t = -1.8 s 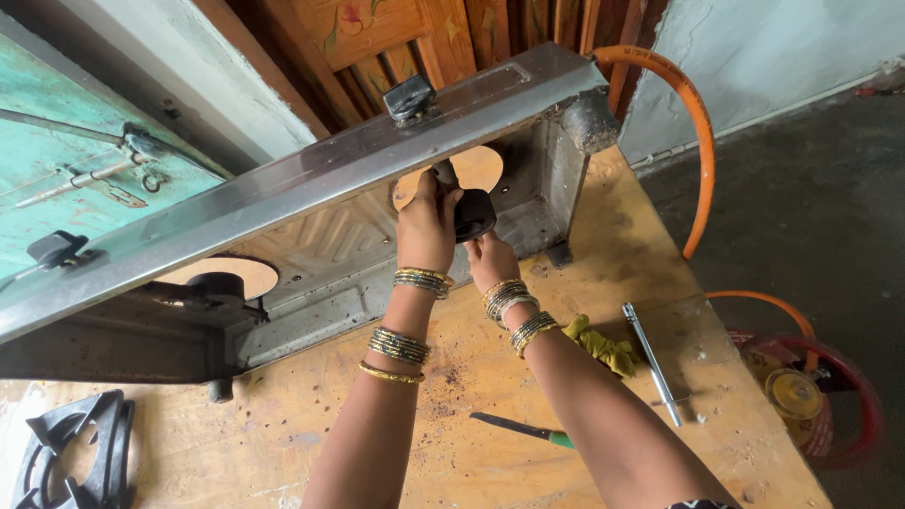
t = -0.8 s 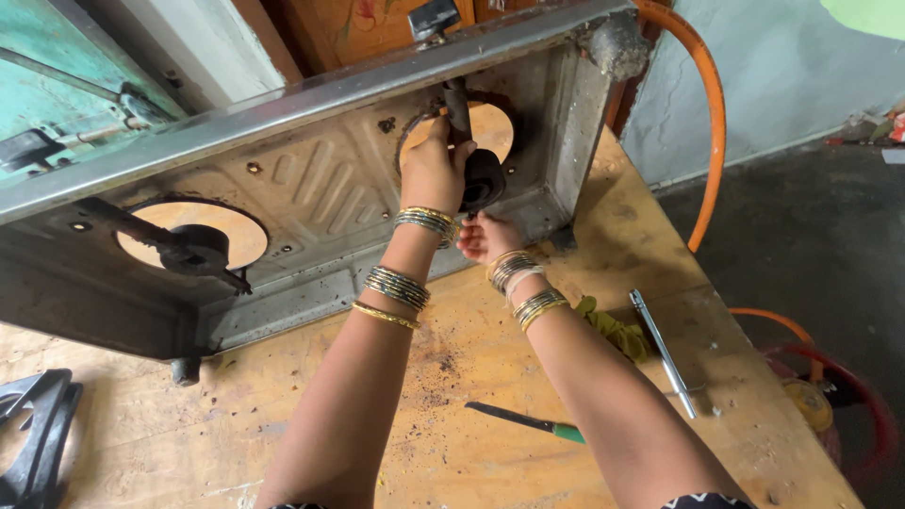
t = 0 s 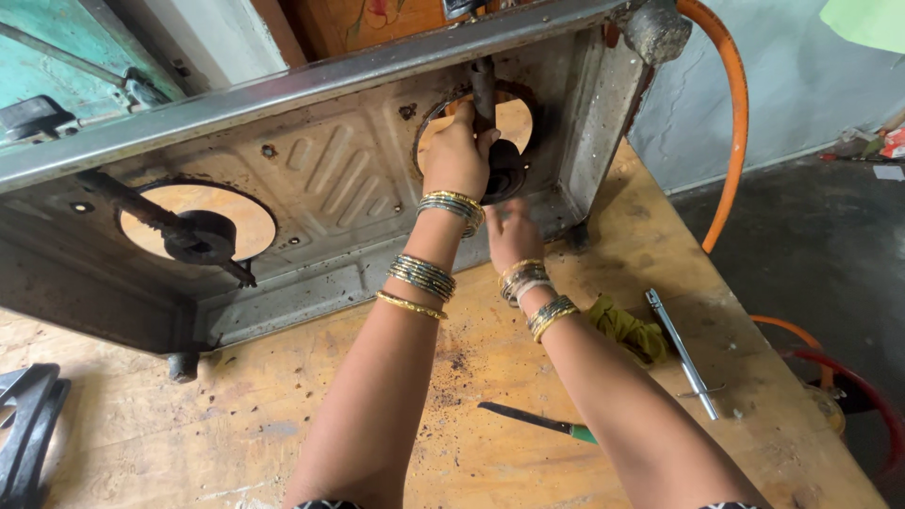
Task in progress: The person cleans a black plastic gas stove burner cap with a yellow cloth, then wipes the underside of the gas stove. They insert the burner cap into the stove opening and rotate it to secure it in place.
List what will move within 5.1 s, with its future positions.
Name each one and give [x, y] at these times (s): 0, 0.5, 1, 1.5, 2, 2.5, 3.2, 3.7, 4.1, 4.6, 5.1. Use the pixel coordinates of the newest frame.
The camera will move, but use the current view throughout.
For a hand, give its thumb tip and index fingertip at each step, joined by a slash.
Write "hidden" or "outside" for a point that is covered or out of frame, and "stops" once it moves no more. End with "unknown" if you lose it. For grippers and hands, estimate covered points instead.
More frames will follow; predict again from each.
left hand: [493, 132]/[476, 113] [495, 131]/[477, 113] [494, 134]/[477, 116] [493, 134]/[474, 105] [492, 131]/[476, 115] [497, 130]/[481, 113] [494, 132]/[478, 118] [481, 132]/[472, 109] [483, 185]/[465, 146] [480, 185]/[464, 145] [489, 74]/[467, 81]
right hand: [491, 206]/[498, 213] [501, 200]/[499, 211] [497, 201]/[494, 216] [491, 196]/[493, 205] [495, 221]/[494, 214] [499, 208]/[491, 213] [480, 209]/[483, 217] stops

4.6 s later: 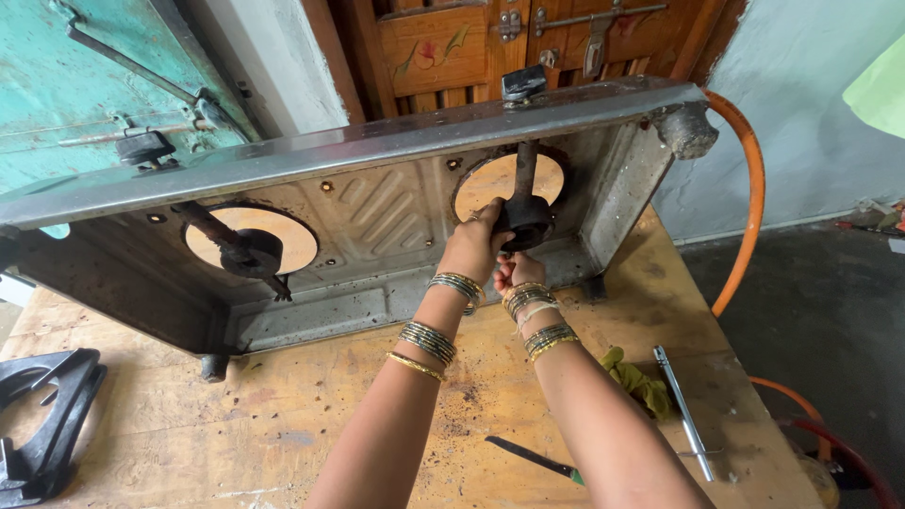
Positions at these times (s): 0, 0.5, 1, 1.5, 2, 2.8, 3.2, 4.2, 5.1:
left hand: [511, 236]/[500, 198] [533, 146]/[511, 148] [530, 140]/[516, 141] [528, 144]/[517, 144] [525, 191]/[500, 169] [515, 230]/[503, 193] [514, 231]/[504, 193] [497, 247]/[485, 203] [527, 181]/[516, 170]

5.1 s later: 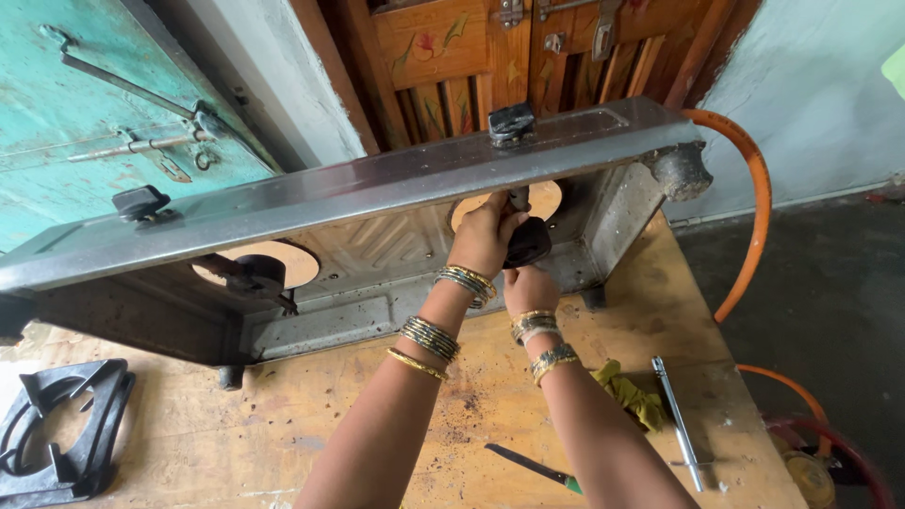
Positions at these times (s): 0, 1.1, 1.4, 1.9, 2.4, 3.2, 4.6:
left hand: [523, 213]/[513, 198] [523, 217]/[508, 186] [523, 218]/[512, 189] [523, 218]/[509, 184] [524, 216]/[510, 189] [522, 216]/[510, 191] [519, 215]/[503, 182]
right hand: [504, 266]/[512, 278] [518, 264]/[513, 269] [517, 268]/[521, 269] [514, 268]/[526, 266] [514, 265]/[528, 260] [529, 263]/[518, 265] [512, 257]/[508, 257]

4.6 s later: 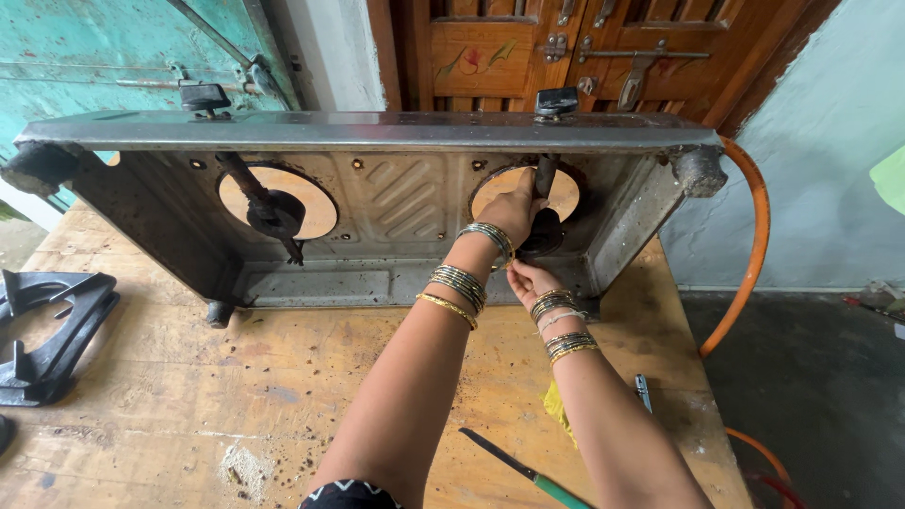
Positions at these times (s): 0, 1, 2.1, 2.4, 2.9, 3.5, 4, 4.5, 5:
black stove burner with tube: [546, 223] [542, 225] [544, 223] [545, 225] [544, 229] [545, 220] [544, 233] [542, 264] [551, 282]
left hand: [543, 200]/[533, 170] [542, 203]/[533, 177] [543, 202]/[534, 178] [543, 202]/[534, 179] [544, 204]/[532, 176] [546, 201]/[537, 176] [547, 203]/[533, 183] [557, 235]/[544, 210] [560, 254]/[561, 227]
right hand: [520, 257]/[516, 258] [528, 260]/[521, 262] [533, 270]/[516, 267] [542, 259]/[518, 262] [527, 264]/[519, 263] [546, 261]/[533, 263] [549, 257]/[542, 261] [552, 283]/[542, 294] [546, 292]/[541, 299]

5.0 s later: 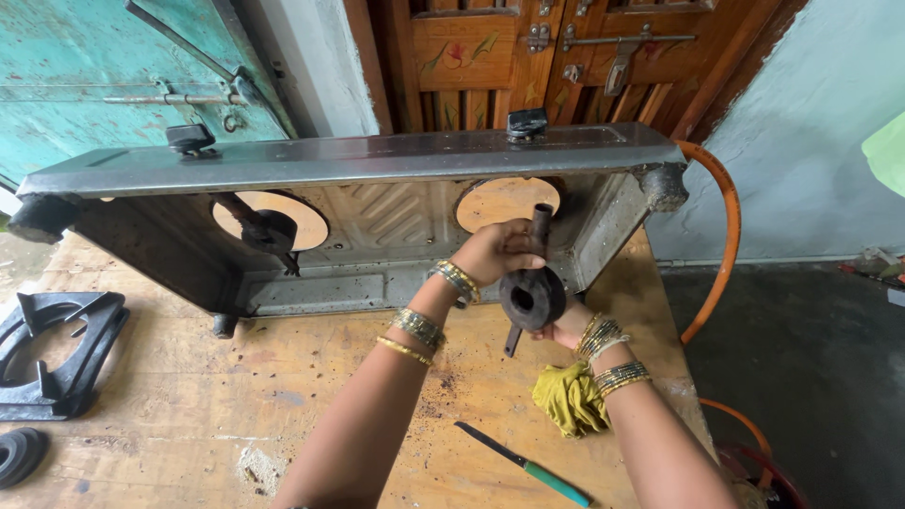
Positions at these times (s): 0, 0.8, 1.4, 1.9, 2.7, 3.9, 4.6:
black stove burner with tube: [533, 287] [507, 222] [512, 227] [519, 221] [522, 217] [521, 211] [523, 209]
left hand: [538, 265]/[540, 237] [505, 227]/[490, 207] [510, 234]/[496, 217] [519, 211]/[509, 192] [525, 201]/[515, 184] stops
right hand: [531, 293]/[526, 300] [512, 275]/[511, 267] [502, 269]/[504, 269] [497, 274]/[501, 273] [502, 263]/[506, 267] stops

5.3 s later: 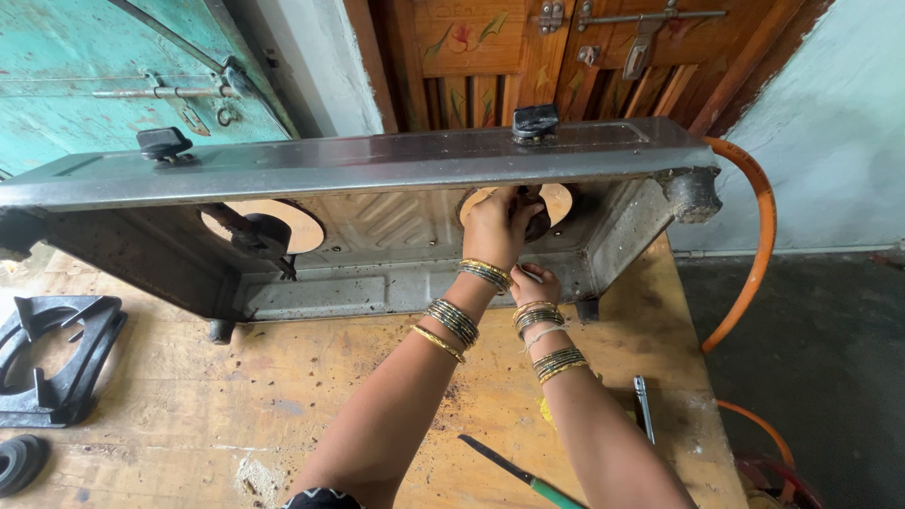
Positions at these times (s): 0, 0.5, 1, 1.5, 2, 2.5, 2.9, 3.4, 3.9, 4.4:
left hand: [534, 205]/[528, 189] [533, 204]/[525, 187] [532, 206]/[526, 188] [532, 206]/[525, 190] [535, 207]/[527, 190] [536, 205]/[526, 190] [534, 207]/[527, 192] [532, 207]/[528, 189] [533, 209]/[526, 194] [545, 189]/[529, 187]

